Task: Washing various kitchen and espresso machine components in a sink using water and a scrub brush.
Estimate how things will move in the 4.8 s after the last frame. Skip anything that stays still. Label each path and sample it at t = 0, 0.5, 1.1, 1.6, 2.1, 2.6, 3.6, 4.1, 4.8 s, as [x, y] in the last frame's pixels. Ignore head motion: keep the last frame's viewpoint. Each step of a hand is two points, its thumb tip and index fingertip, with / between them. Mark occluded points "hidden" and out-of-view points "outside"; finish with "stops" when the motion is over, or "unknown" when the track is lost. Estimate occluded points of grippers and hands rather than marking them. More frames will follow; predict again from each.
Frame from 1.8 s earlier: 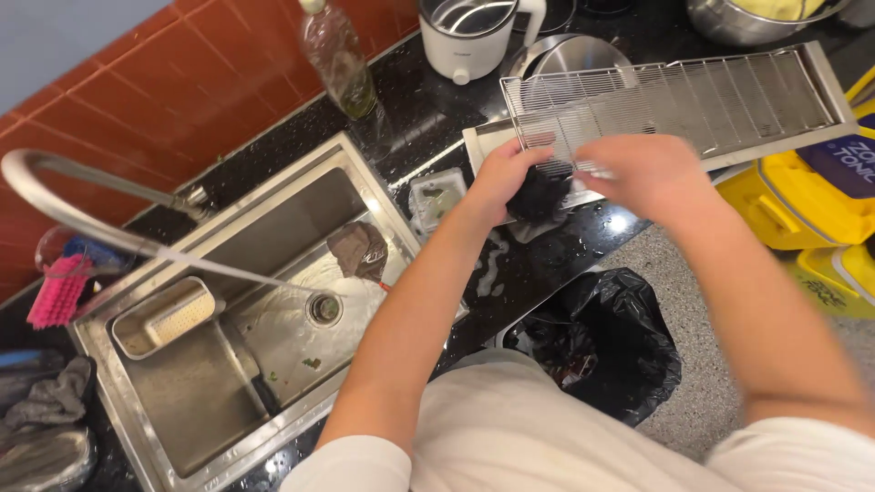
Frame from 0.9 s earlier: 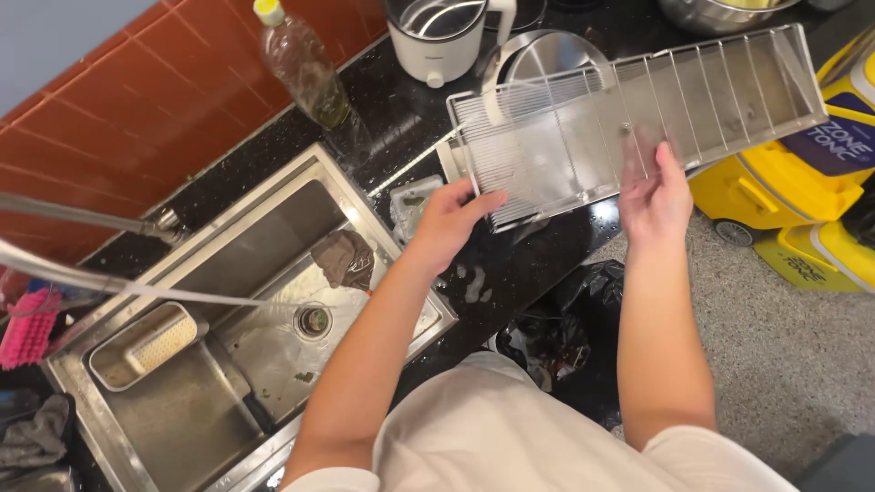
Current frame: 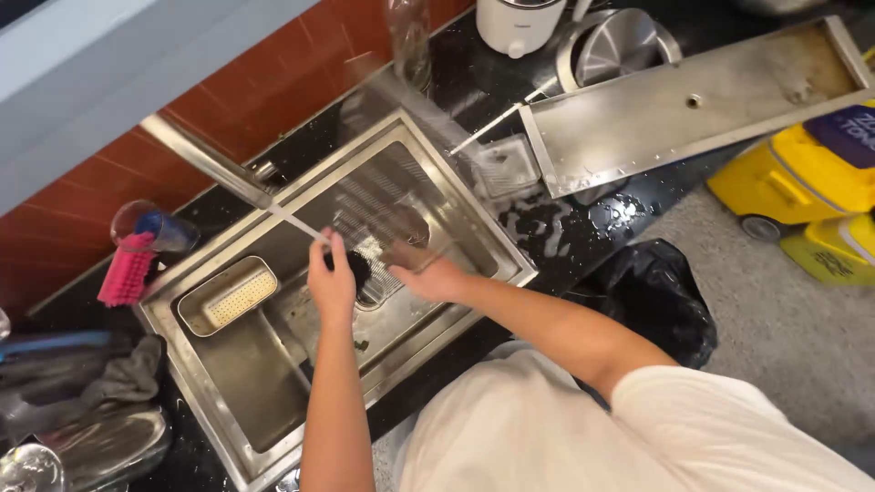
long steel wire grate: [390, 191] [364, 198] [350, 252] [308, 278] [295, 271] [309, 267] [308, 253] [315, 235] [325, 230]
black scouring pad: [357, 269] [313, 256] [311, 339] [336, 345] [360, 312] [320, 249] [397, 222] [253, 247] [239, 238]
left hand: [343, 237]/[336, 234] [337, 217]/[330, 204] [318, 291]/[312, 274] [298, 302]/[289, 287] [285, 308]/[273, 292] [243, 309]/[247, 284] [214, 298]/[251, 281] [210, 263]/[255, 255] [189, 260]/[240, 245]
right hand: [400, 263]/[398, 246] [407, 261]/[397, 254] [421, 246]/[410, 245] [362, 227]/[359, 226] [362, 305]/[359, 290] [318, 265]/[326, 247] [377, 237]/[378, 219] [274, 291]/[253, 258] [246, 273]/[224, 239]

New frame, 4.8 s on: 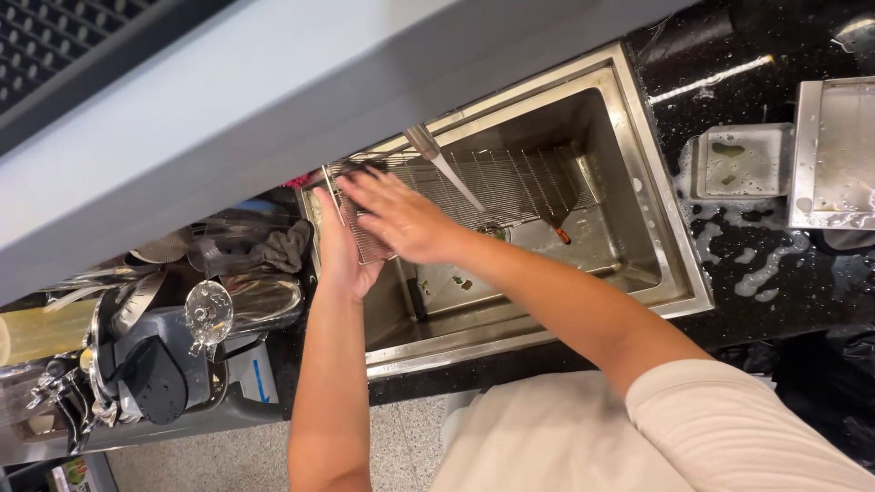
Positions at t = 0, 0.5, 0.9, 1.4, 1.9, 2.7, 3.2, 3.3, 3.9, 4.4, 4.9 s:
long steel wire grate: [458, 195] [449, 225] [438, 238] [431, 259] [443, 228] [388, 232] [397, 247] [421, 247] [425, 243] [419, 227] [416, 227]
black scouring pad: [362, 175] [533, 166] [463, 194] [498, 205] [502, 195] [452, 198] [418, 200] [386, 221] [423, 200] [337, 259] [425, 163]
left hand: [314, 190]/[358, 177] [343, 240]/[348, 216] [341, 272]/[346, 249] [338, 301]/[338, 277] [351, 244]/[352, 219] [354, 270]/[351, 247] [317, 243]/[342, 238] [318, 249]/[349, 243] [305, 249]/[331, 223] [292, 232]/[323, 206] [310, 223]/[328, 196]
right hand: [363, 215]/[348, 172] [516, 176]/[527, 156] [456, 215]/[459, 189] [471, 212]/[494, 193] [477, 205]/[488, 177] [452, 214]/[426, 202] [415, 209]/[415, 188] [384, 252]/[378, 223] [420, 223]/[411, 198] [358, 307]/[332, 280] [430, 186]/[424, 156]

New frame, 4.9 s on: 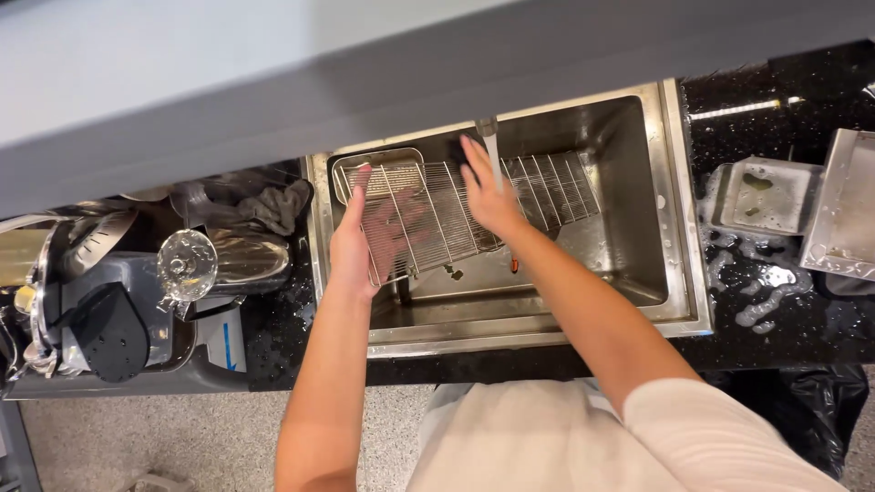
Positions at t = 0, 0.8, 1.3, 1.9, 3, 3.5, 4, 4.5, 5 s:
long steel wire grate: [458, 212] [477, 208] [478, 213] [489, 224] [518, 183] [517, 177] [514, 177] [517, 187] [490, 221]
black scouring pad: [466, 149] [492, 196] [551, 168] [578, 193] [482, 196] [478, 194] [493, 208] [493, 212] [578, 181]
left hand: [353, 188]/[370, 164] [355, 184]/[371, 163] [356, 192]/[374, 169] [372, 204]/[380, 173] [415, 135]/[442, 95] [411, 140]/[436, 92] [415, 146]/[442, 101] [407, 168]/[431, 115] [416, 217]/[413, 150]
right hand: [466, 173]/[466, 142] [495, 216]/[488, 186] [545, 182]/[555, 167] [567, 197]/[575, 191] [466, 195]/[462, 152] [465, 186]/[449, 146] [481, 197]/[470, 161] [480, 209]/[468, 182] [565, 173]/[583, 166]

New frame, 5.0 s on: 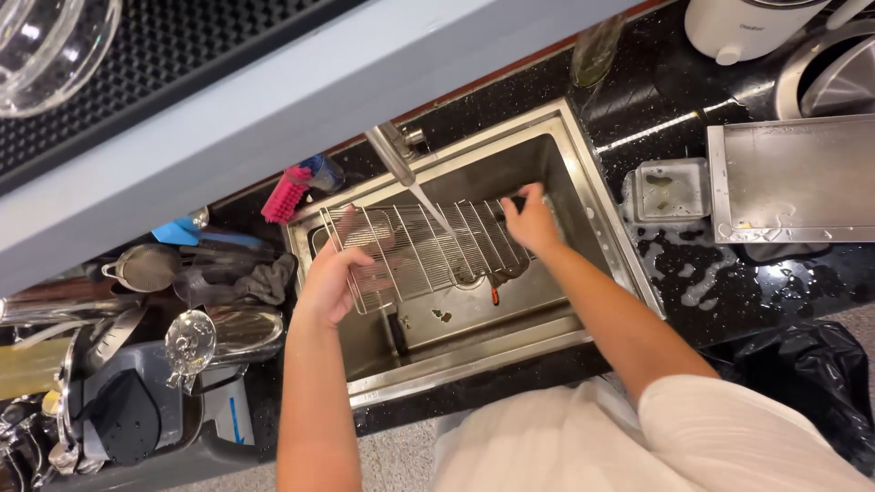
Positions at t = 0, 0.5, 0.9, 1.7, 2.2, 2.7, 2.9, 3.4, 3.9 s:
long steel wire grate: [431, 249] [382, 270] [351, 314] [400, 252] [357, 265] [303, 321] [301, 328] [318, 321] [389, 239]
black scouring pad: [518, 204] [668, 177] [653, 200] [653, 200] [653, 200] [653, 200] [653, 200] [653, 200] hidden
left hand: [362, 255]/[356, 201] [320, 293]/[304, 228] [277, 361]/[258, 283] [336, 278]/[338, 232] [269, 307]/[266, 294] [174, 391]/[197, 404] [148, 426]/[172, 425] [104, 483]/[144, 479] [219, 388]/[251, 391]
right hand: [505, 199]/[520, 190] [644, 182]/[683, 164] [520, 216]/[532, 198] [470, 231]/[482, 221] [433, 218]/[445, 209] [401, 233]/[406, 220] [438, 212]/[437, 191] [484, 153]/[478, 163] [517, 73]/[517, 76]

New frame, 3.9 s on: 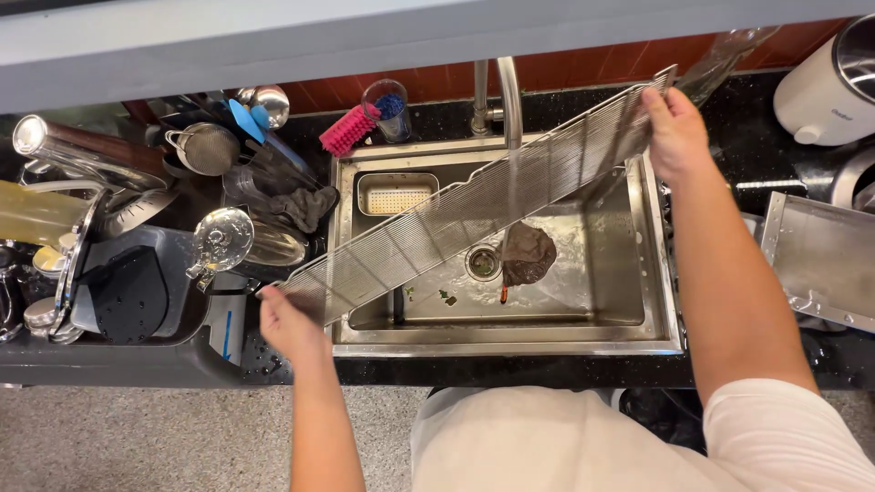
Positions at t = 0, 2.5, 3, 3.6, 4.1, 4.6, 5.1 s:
long steel wire grate: [479, 202] [534, 282] [290, 322] [289, 350] [454, 376] [502, 398] [144, 467]
left hand: [264, 291]/[290, 306] [529, 310]/[527, 275] [343, 337]/[342, 313] [273, 348]/[284, 315] [273, 421]/[335, 334] [397, 421]/[390, 341] outside/[198, 475]

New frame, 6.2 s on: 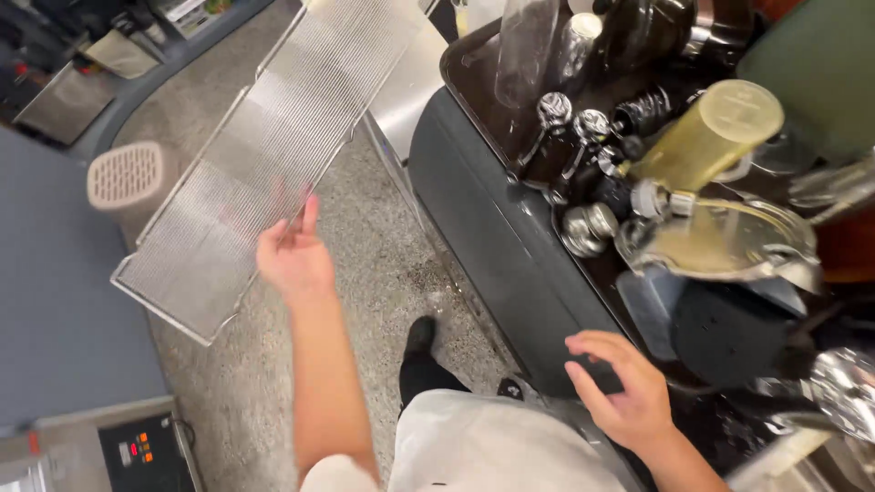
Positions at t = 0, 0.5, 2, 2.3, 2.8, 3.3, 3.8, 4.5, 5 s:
long steel wire grate: [280, 144] [354, 49] [449, 71] hidden hidden hidden hidden hidden hidden
left hand: [281, 227]/[282, 214] [372, 127]/[380, 119] [444, 328]/[444, 323] outside outside outside outside outside outside
right hand: [577, 365]/[584, 342] [545, 375]/[552, 363] [518, 404]/[525, 401] outside outside outside outside outside outside

